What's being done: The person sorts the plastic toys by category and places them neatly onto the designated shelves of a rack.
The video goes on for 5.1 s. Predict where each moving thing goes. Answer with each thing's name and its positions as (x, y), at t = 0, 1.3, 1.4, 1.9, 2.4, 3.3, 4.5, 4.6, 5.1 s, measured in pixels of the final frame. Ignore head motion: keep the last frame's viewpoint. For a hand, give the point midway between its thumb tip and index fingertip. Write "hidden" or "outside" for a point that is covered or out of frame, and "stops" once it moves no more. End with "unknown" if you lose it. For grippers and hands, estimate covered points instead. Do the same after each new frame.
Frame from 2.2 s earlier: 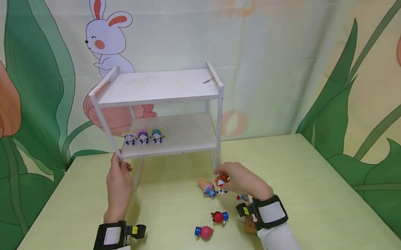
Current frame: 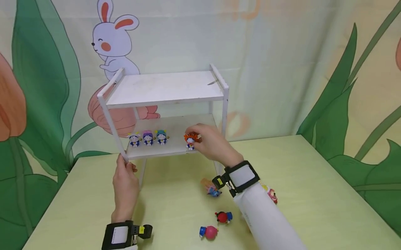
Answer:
figurine with orange headdress: (191, 140) (176, 136) stops
right hand: (186, 138) (174, 133) (173, 133) (172, 132) (172, 132) (189, 149) (206, 194) (210, 194) (207, 209)

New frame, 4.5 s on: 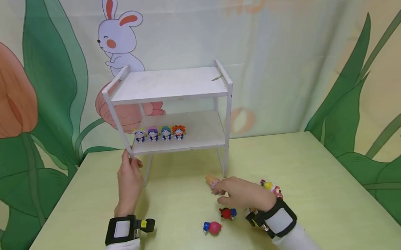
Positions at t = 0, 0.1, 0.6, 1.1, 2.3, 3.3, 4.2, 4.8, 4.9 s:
red figurine with black hair buns: (227, 213) (227, 213) (222, 209) (222, 211) (220, 203) (222, 185) (204, 144) (195, 133) (194, 132)
right hand: (210, 190) (214, 189) (212, 204) (215, 207) (212, 197) (211, 180) (197, 141) (189, 129) (189, 129)

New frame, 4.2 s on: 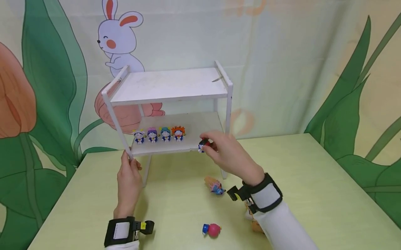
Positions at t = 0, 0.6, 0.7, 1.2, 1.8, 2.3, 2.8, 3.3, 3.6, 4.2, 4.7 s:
red figurine with black hair buns: (204, 145) (195, 134) (194, 133) (191, 132) stops
right hand: (197, 142) (189, 130) (188, 130) (188, 129) (186, 129) (185, 128) (182, 124) (184, 127) (200, 143) (202, 155) (199, 165)

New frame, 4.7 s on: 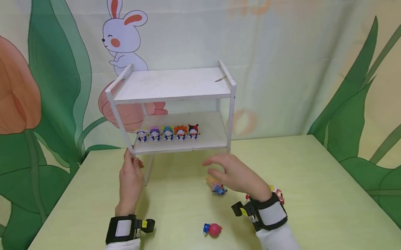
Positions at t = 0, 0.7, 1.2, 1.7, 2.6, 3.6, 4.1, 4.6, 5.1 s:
figurine with pink hat: (213, 229) (213, 229) (213, 229) (213, 229) (211, 229) (212, 228) (215, 213) (221, 198) (219, 184)
right hand: (201, 165) (219, 178) (211, 200) (207, 208) (203, 219) (206, 218) (207, 204) (212, 194) (209, 180)

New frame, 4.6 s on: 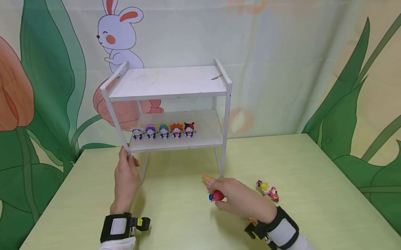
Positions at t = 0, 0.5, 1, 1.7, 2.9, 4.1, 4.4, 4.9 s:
figurine with pink hat: (216, 196) (214, 182) (209, 145) hidden hidden (203, 130) stops
right hand: (208, 192) (205, 178) (198, 145) (198, 130) (196, 128) (190, 123) (206, 133) (247, 141)

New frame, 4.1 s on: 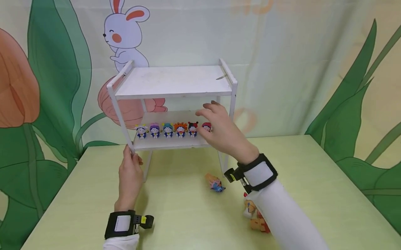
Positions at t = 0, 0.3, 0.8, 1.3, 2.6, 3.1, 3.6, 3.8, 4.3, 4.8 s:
yellow and pink toy sundae: (271, 190) (271, 190) (271, 190) (271, 190) (268, 190) (269, 188) (268, 184) (268, 183) (269, 178) (271, 173)
right hand: (194, 123) (210, 133) (251, 141) (262, 162) (257, 187) (258, 184) (256, 178) (256, 176) (257, 171) (257, 167)

